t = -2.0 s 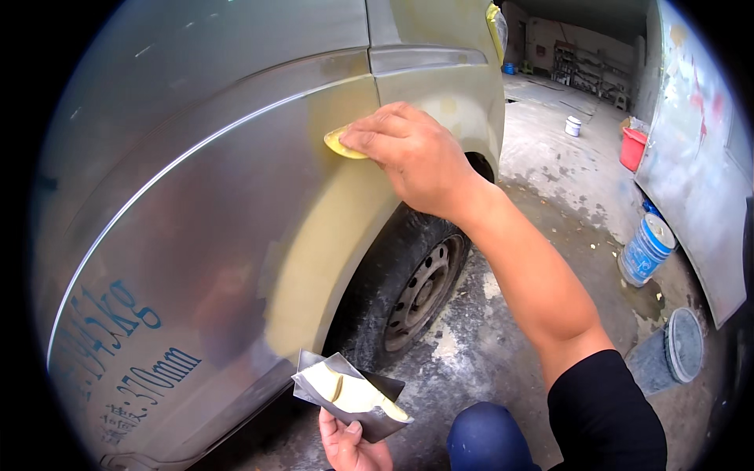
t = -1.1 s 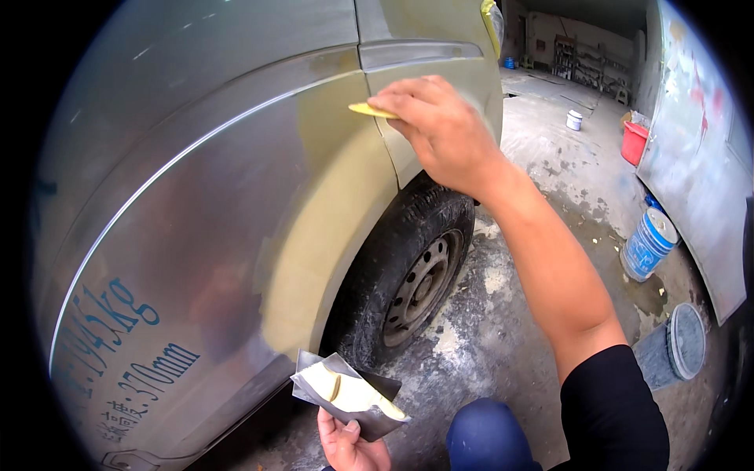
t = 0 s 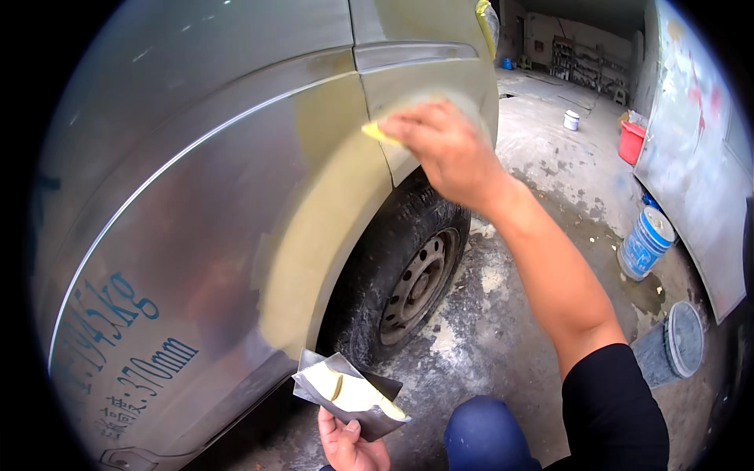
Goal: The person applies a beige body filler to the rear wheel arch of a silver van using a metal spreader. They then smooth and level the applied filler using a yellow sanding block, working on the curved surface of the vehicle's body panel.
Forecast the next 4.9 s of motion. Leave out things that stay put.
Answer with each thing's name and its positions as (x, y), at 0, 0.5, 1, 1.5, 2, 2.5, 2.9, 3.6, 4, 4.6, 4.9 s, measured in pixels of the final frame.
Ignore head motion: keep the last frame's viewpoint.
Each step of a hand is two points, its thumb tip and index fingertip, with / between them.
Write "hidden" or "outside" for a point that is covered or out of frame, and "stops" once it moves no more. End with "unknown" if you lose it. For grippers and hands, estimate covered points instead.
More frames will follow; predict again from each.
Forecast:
yellow plastic spreader: (382, 133) (363, 153) (433, 283) (435, 377) (470, 267) (478, 328) (467, 368) (452, 390) (478, 341) (492, 362) (441, 384)
metal plate with beige filler: (351, 397) (352, 390) (348, 371) (352, 361) (349, 374) (393, 377) (399, 372) (393, 368) (448, 392) (435, 408) (422, 413)
bare steel scraper blade: (383, 387) (383, 382) (383, 360) (388, 347) (385, 365) (427, 375) (426, 358) (426, 358) (478, 396) (466, 403) (414, 371)
left hand: (358, 426)/(331, 387) (358, 420)/(334, 383) (354, 405)/(327, 363) (358, 394)/(332, 356) (351, 409)/(329, 365) (387, 406)/(379, 370) (397, 399)/(383, 366) (394, 395)/(376, 363) (429, 410)/(434, 377) (416, 420)/(423, 391) (410, 426)/(411, 399)
right hand: (411, 143)/(385, 132) (392, 153)/(365, 150) (439, 292)/(428, 264) (437, 387)/(424, 367) (477, 255)/(471, 239) (488, 327)/(489, 305) (474, 380)/(482, 355) (456, 396)/(450, 378) (479, 317)/(477, 304) (494, 350)/(497, 329) (448, 394)/(443, 394)

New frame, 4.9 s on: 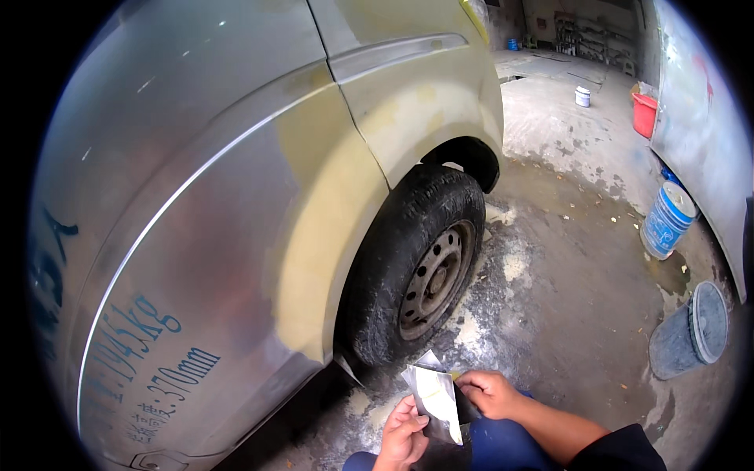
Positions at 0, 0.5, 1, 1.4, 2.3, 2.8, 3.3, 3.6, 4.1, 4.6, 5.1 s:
yellow plastic spreader: (457, 377) (472, 414) (448, 428) (441, 433) (433, 438) (430, 425) (433, 424) (435, 431) (432, 430) (431, 419) (434, 414)
metal plate with beige filler: (437, 406) (437, 395) (422, 396) (420, 403) (415, 397) (416, 371) (419, 369) (420, 379) (419, 380) (414, 368) (412, 360)
bare steel scraper blade: (429, 365) (437, 357) (443, 124) (375, 80) (396, 155) (457, 278) (473, 198) (412, 130) (408, 144) (448, 233) (482, 298)
left hand: (425, 419)/(427, 393) (424, 416)/(423, 389) (416, 413)/(410, 384) (409, 416)/(409, 393) (401, 410)/(402, 391) (401, 381)/(406, 362) (406, 382)/(405, 362) (407, 391)/(407, 372) (405, 391)/(405, 374) (402, 380)/(401, 362) (401, 376)/(396, 356)
right hand: (464, 387)/(460, 386) (458, 388)/(443, 387) (468, 148)/(468, 106) (404, 110)/(395, 65) (427, 192)/(415, 145) (473, 284)/(468, 258) (488, 207)/(487, 177) (425, 129)/(419, 99) (423, 147)/(413, 119) (467, 246)/(458, 222) (496, 325)/(482, 301)

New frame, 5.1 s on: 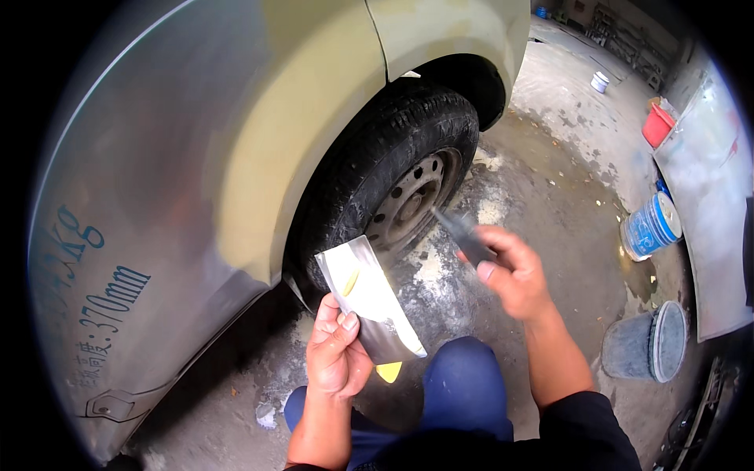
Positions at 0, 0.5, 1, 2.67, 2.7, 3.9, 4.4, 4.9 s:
yellow plastic spreader: (389, 371) (369, 397) (377, 401) (283, 391) (283, 389) (397, 100) (390, 89) (384, 96)
metal plate with beige filler: (370, 300) (391, 345) (389, 355) (231, 380) (231, 380) hidden (263, 388) (266, 389)
bare steel scraper blade: (464, 239) (414, 312) (417, 279) (185, 372) (185, 373) hidden (215, 379) (219, 379)
left hand: (354, 318)/(350, 292) (368, 353)/(373, 326) (368, 367)/(375, 341) (234, 403)/(220, 377) (235, 404)/(220, 377) unknown
right hand: (474, 274)/(464, 243) (460, 330)/(429, 314) (441, 286)/(434, 248) (309, 400)/(282, 398) (308, 401)/(281, 399) (403, 113)/(405, 83) (400, 112)/(396, 82) (396, 112)/(393, 83)

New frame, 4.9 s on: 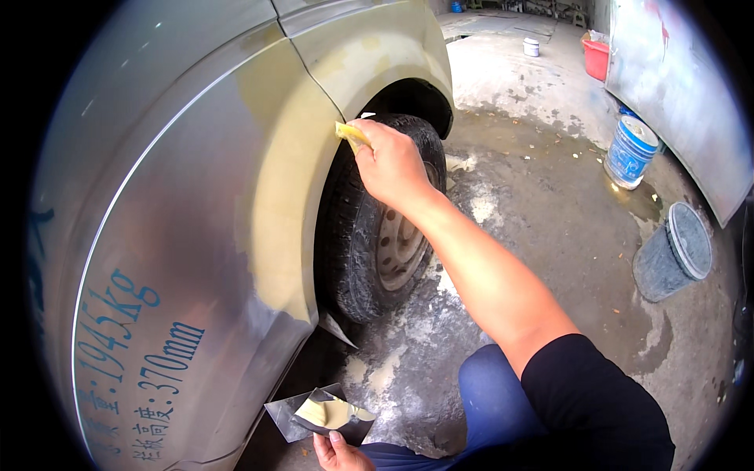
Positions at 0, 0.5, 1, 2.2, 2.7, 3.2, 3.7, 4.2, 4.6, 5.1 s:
yellow plastic spreader: (352, 134) (348, 128) (317, 178) (314, 301) (320, 300) (322, 311) (314, 308) (343, 366) (361, 423) (367, 119)
metal plate with beige filler: (332, 414) (333, 414) (333, 415) (331, 437) (330, 442) (331, 452) (330, 454) (330, 439) (324, 415) (329, 420)
bare steel scraper blade: (285, 417) (287, 415) (288, 415) (290, 439) (289, 444) (289, 453) (288, 455) (294, 431) (318, 393) (296, 411)
left hand: (335, 432)/(318, 418) (335, 433)/(319, 417) (334, 433)/(319, 419) (332, 453)/(319, 442) (332, 458)/(319, 446) (331, 466)/(317, 455) (329, 469)/(316, 458) (321, 453)/(309, 436) (319, 429)/(307, 409) (327, 435)/(312, 415)
right hand: (365, 143)/(355, 123) (363, 141)/(350, 120) (345, 193)/(322, 175) (332, 313)/(315, 300) (338, 307)/(322, 296) (337, 312)/(324, 301) (330, 318)/(314, 307) (351, 369)/(336, 352) (380, 427)/(357, 423) (384, 132)/(370, 112)

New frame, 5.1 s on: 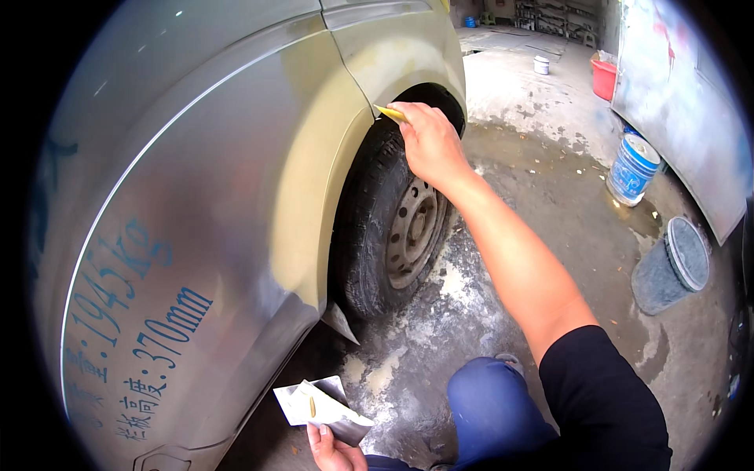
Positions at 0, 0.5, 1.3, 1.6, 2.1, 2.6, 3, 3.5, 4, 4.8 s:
yellow plastic spreader: (391, 114) (352, 124) (327, 335) (371, 404) (388, 111) (326, 241) (331, 308) (368, 354) (381, 137) (380, 146)
metal plate with beige filler: (329, 412) (334, 411) (332, 411) (314, 400) (330, 410) (333, 412) (330, 407) (313, 397) (329, 403) (339, 394)
bare steel scraper blade: (295, 402) (298, 399) (328, 389) (312, 376) (327, 389) (304, 401) (325, 386) (311, 373) (327, 381) (324, 369)
left hand: (326, 427)/(311, 406) (330, 425)/(316, 405) (329, 423)/(316, 403) (312, 414)/(301, 396) (327, 423)/(313, 404) (330, 424)/(316, 407) (327, 421)/(312, 402) (314, 410)/(299, 391) (331, 417)/(313, 398) unknown
right hand: (406, 127)/(394, 108) (379, 137)/(358, 122) (351, 343)/(332, 327) (389, 392)/(366, 389) (395, 126)/(385, 109) (347, 253)/(329, 239) (352, 313)/(334, 302) (391, 341)/(375, 336) (383, 144)/(384, 130) (380, 159)/(380, 145)

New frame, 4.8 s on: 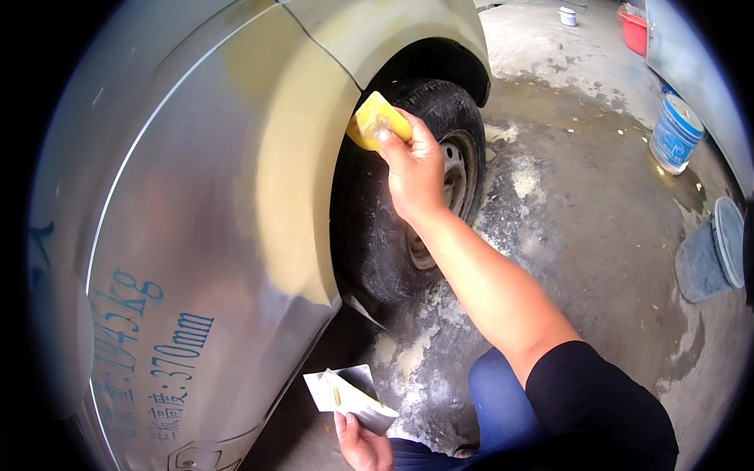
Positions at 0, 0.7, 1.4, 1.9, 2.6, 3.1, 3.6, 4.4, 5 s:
yellow plastic spreader: (377, 122) (396, 359) hidden hidden hidden hidden hidden (340, 385) hidden
metal plate with beige filler: (353, 395) (361, 389) (405, 395) (341, 390) (347, 403) (350, 406) (350, 406) (338, 401) (350, 400)
bare steel scraper blade: (338, 369) (332, 361) (372, 338) (405, 361) (358, 211) (333, 189) (331, 192) (387, 370) (330, 204)
right hand: (379, 139)/(378, 120) (393, 355)/(383, 325) (391, 334)/(381, 328) (424, 383)/(394, 366) (368, 248)/(351, 214) (351, 223)/(319, 206) (340, 230)/(322, 192) (406, 386)/(378, 370) (334, 241)/(317, 200)

